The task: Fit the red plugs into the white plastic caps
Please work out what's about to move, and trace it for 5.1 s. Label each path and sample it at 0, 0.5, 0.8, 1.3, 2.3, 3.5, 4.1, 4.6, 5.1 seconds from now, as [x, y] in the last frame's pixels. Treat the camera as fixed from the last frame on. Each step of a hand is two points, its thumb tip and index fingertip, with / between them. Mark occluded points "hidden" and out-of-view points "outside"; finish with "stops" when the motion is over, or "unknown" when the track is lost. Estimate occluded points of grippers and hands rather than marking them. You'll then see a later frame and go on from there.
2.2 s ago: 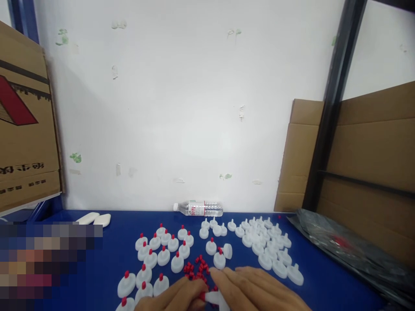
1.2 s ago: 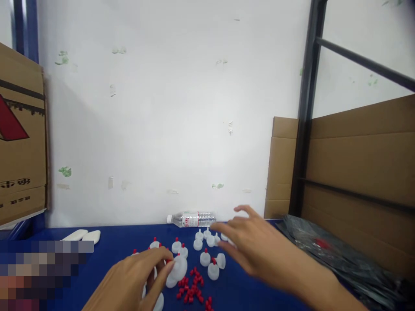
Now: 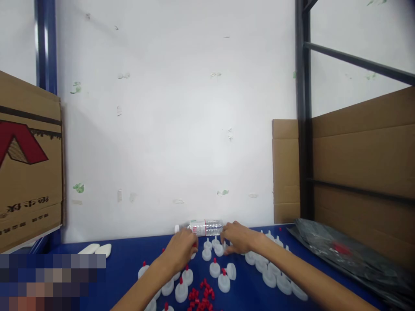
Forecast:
white plastic cap: [193, 253] [195, 255] [197, 256] [199, 259] [199, 259] [199, 259] hidden hidden hidden
white plastic cap: [219, 250] [229, 231] [225, 238] [218, 272] [223, 279] [221, 283] [234, 251] [241, 257] hidden
small red plug: hidden hidden hidden hidden hidden hidden [227, 252] [236, 251] hidden
left hand: [199, 253]/[198, 245] [200, 249]/[201, 255] [205, 278]/[206, 281] [200, 284]/[202, 286] [208, 267]/[214, 270] [210, 279]/[209, 297] [204, 273]/[212, 262] [205, 279]/[210, 260] [200, 270]/[205, 249]
right hand: [225, 252]/[222, 242] [229, 237]/[227, 227] [225, 246]/[219, 236] [221, 282]/[211, 263] [221, 287]/[214, 268] [224, 291]/[214, 271] [231, 252]/[229, 251] [239, 252]/[237, 254] [229, 262]/[222, 250]

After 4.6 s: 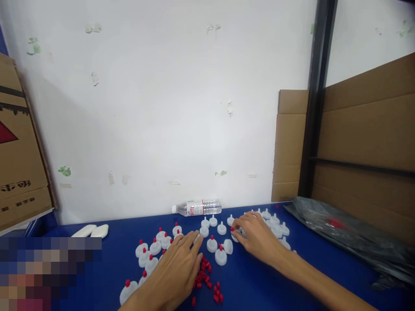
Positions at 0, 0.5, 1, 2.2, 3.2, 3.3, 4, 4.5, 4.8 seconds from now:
white plastic cap: [222, 229] [222, 229] [222, 229] [219, 237] [219, 254] [218, 255] [221, 242] [223, 238] [224, 236]
small red plug: hidden hidden hidden hidden [209, 253] [208, 254] [213, 240] hidden hidden
left hand: [200, 256]/[206, 238] [195, 248]/[201, 227] [192, 245]/[203, 247] [200, 234]/[209, 235] [206, 254]/[206, 271] [207, 254]/[206, 273] [199, 248]/[201, 260] [192, 270]/[193, 272] [193, 262]/[194, 266]
right hand: [235, 230]/[234, 231] [225, 239]/[218, 228] [225, 243]/[217, 232] [225, 249]/[214, 247] [229, 261]/[212, 264] [224, 261]/[214, 267] [224, 251]/[211, 247] [228, 236]/[219, 231] [224, 247]/[217, 247]

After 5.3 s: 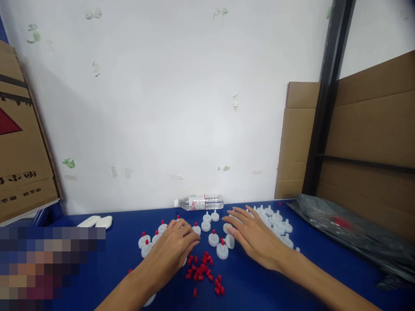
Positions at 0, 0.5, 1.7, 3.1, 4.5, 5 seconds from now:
white plastic cap: [233, 216] [233, 216] [216, 241] [215, 250] hidden hidden
left hand: [195, 239]/[200, 243] [196, 240]/[199, 244] [205, 244]/[216, 247] [202, 247]/[206, 263] [195, 243]/[197, 248] [194, 257]/[196, 259]
right hand: [230, 229]/[223, 220] [235, 226]/[231, 216] [220, 253]/[220, 253] [214, 263]/[217, 266] [207, 218]/[210, 217] [212, 218]/[212, 216]

